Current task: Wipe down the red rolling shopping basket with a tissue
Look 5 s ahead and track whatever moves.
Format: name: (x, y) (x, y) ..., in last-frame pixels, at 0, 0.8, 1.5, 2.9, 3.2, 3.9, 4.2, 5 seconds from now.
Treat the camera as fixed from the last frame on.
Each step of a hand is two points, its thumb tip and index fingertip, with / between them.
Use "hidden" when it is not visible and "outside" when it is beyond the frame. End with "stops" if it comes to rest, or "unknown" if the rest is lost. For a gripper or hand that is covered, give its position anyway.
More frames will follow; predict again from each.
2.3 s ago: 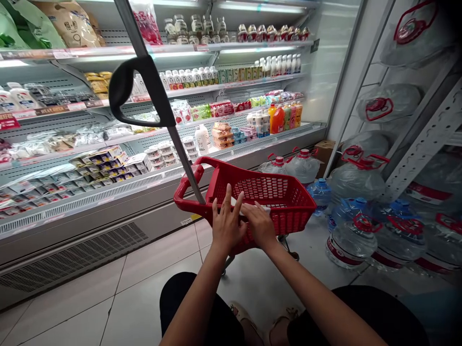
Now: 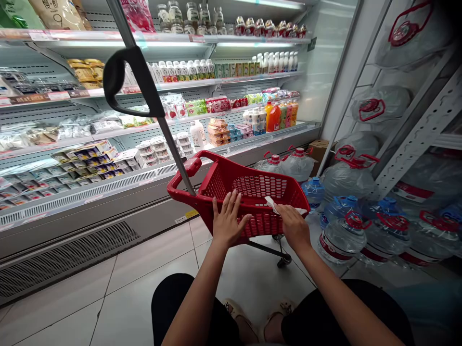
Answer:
red rolling shopping basket: (246, 197) (247, 196) (256, 193) (257, 195) (253, 194) (251, 190) (248, 189) (246, 184)
white tissue: (283, 207) (272, 209) (282, 216) (271, 231) (286, 220) (274, 213) (262, 217) (261, 204)
left hand: (249, 215)/(243, 194) (260, 219)/(251, 198) (271, 222)/(264, 200) (259, 227)/(257, 211) (259, 224)/(249, 208) (256, 219)/(245, 201) (257, 223)/(249, 204) (248, 220)/(244, 202)
right hand: (283, 217)/(272, 204) (272, 218)/(264, 206) (275, 221)/(267, 209) (271, 244)/(256, 232) (297, 237)/(281, 222) (280, 227)/(267, 216) (270, 229)/(257, 222) (272, 212)/(258, 208)

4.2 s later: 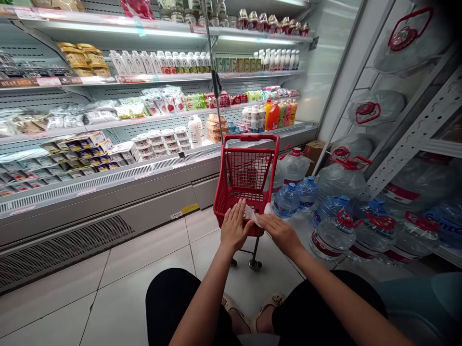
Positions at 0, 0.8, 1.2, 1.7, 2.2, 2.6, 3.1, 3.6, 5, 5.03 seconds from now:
red rolling shopping basket: (245, 186) (243, 181) (244, 175) (240, 175) (230, 178) (238, 182) (251, 186) (256, 189) (252, 191) (252, 191)
white tissue: (258, 214) (257, 201) (251, 201) (253, 175) (229, 197) (245, 194) (264, 191) (285, 185) (301, 177) (296, 180)
left hand: (253, 220)/(246, 201) (244, 216)/(241, 199) (236, 206)/(231, 193) (214, 201)/(212, 190) (215, 198)/(210, 189) (223, 200)/(217, 191) (234, 208)/(228, 193) (239, 210)/(238, 195) (284, 214)/(276, 192) (284, 214)/(275, 192)
right hand: (265, 226)/(253, 219) (268, 209)/(255, 205) (258, 212)/(246, 208) (263, 185)/(249, 181) (229, 206)/(219, 205) (248, 205)/(236, 198) (267, 203)/(253, 193) (290, 200)/(276, 188) (309, 194)/(294, 179) (304, 196)/(289, 182)

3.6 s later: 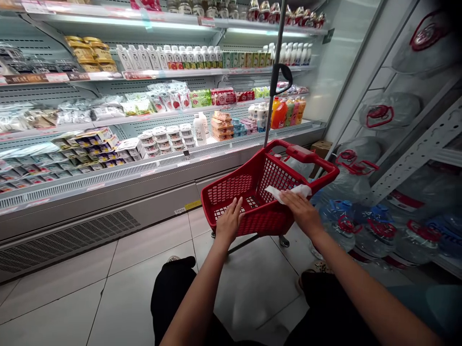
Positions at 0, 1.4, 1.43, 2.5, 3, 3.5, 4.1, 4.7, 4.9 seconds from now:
white tissue: (289, 192) (306, 185) (300, 188) (276, 192) (286, 187) (254, 209) (265, 199) (273, 198) (275, 196)
left hand: (242, 213)/(242, 198) (286, 220)/(279, 198) (286, 220)/(279, 198) (251, 220)/(245, 202) (250, 219)/(244, 202) (244, 224)/(240, 202) (246, 226)/(238, 207) (240, 226)/(234, 211) (241, 225)/(234, 212)
right hand: (293, 207)/(280, 195) (312, 202)/(298, 187) (307, 204)/(294, 190) (284, 205)/(271, 193) (296, 199)/(285, 186) (263, 219)/(249, 209) (274, 211)/(261, 199) (284, 210)/(271, 197) (281, 208)/(268, 193)

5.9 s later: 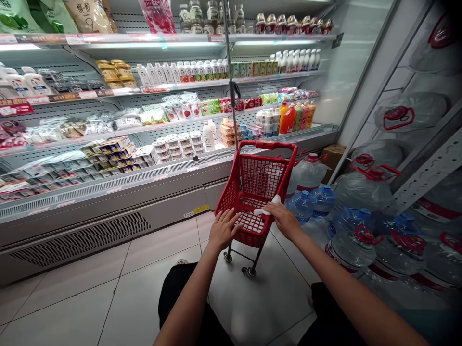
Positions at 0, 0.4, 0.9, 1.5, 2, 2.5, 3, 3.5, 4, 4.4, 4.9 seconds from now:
red rolling shopping basket: (253, 192) (257, 188) (258, 193) (259, 193) (263, 192) (259, 190) (253, 189) stops
white tissue: (268, 207) (272, 218) (278, 197) (279, 219) (282, 227) (284, 225) (285, 216) (277, 227) (295, 215) (273, 231) (282, 221)
left hand: (241, 225)/(241, 213) (248, 223)/(245, 209) (256, 237)/(255, 219) (258, 234)/(257, 216) (258, 233)/(255, 217) (274, 238)/(272, 213) (267, 227)/(267, 210) (267, 230)/(269, 213) (270, 231)/(270, 212) (263, 226)/(263, 210) (269, 227)/(259, 204)
right hand: (275, 214)/(262, 207) (273, 235)/(257, 224) (283, 204)/(274, 196) (282, 232)/(270, 219) (290, 243)/(278, 226) (278, 240)/(267, 223) (287, 230)/(276, 216) (278, 241)/(263, 232) (306, 230)/(293, 215) (282, 245)/(268, 235) (292, 236)/(279, 219)

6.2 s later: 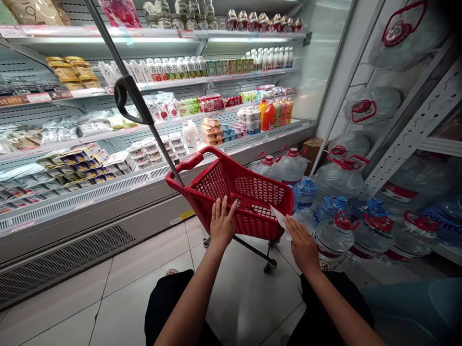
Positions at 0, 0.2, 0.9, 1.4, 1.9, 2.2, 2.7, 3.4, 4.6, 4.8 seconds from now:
red rolling shopping basket: (237, 196) (237, 195) (244, 198) (249, 202) (254, 202) (252, 202) (252, 202) (243, 199) (237, 197) (239, 196)
white tissue: (283, 220) (272, 217) (288, 217) (275, 215) (240, 207) (276, 216) (255, 212) (255, 215) (269, 224) (244, 222)
left hand: (229, 220)/(236, 200) (234, 222)/(242, 201) (237, 222)/(244, 203) (227, 218)/(231, 202) (234, 215)/(233, 194) (234, 217)/(234, 200) (234, 217)/(236, 197) (235, 220)/(236, 202) (245, 219)/(242, 203) (237, 219)/(239, 203)
right hand: (297, 238)/(286, 219) (271, 228)/(261, 210) (290, 230)/(281, 211) (275, 228)/(262, 210) (225, 219)/(216, 205) (275, 226)/(261, 210) (250, 221)/(238, 207) (254, 222)/(242, 207) (259, 228)/(248, 213) (250, 227)/(239, 214)

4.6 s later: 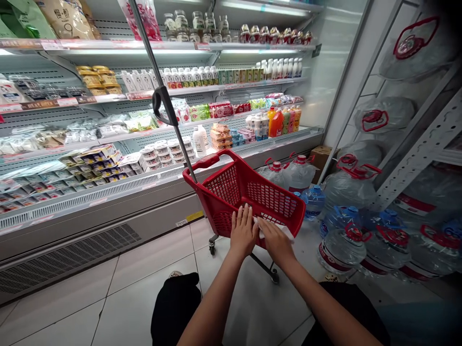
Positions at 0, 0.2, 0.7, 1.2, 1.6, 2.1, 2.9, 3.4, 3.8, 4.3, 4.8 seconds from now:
red rolling shopping basket: (247, 200) (248, 199) (251, 200) (257, 206) (261, 204) (253, 203) (247, 201) (242, 202) (241, 202) (243, 203) (248, 208)
white tissue: (279, 229) (253, 225) (260, 241) (278, 245) (261, 248) (268, 248) (262, 223) (240, 236) (246, 222) (253, 213) (285, 202)
left hand: (254, 223)/(252, 206) (246, 222)/(248, 206) (237, 220)/(239, 205) (245, 228)/(245, 214) (241, 229)/(244, 213) (247, 234)/(243, 217) (246, 235)/(239, 215) (231, 231)/(224, 213) (235, 234)/(227, 215) (232, 231)/(222, 211) (243, 231)/(236, 211)
right hand: (267, 232)/(257, 217) (259, 231)/(248, 217) (257, 247)/(241, 228) (294, 258)/(276, 242) (266, 259)/(250, 246) (274, 262)/(256, 250) (276, 232)/(258, 225) (247, 249)/(230, 243) (253, 232)/(239, 220) (261, 223)/(247, 211) (295, 216)/(279, 201)

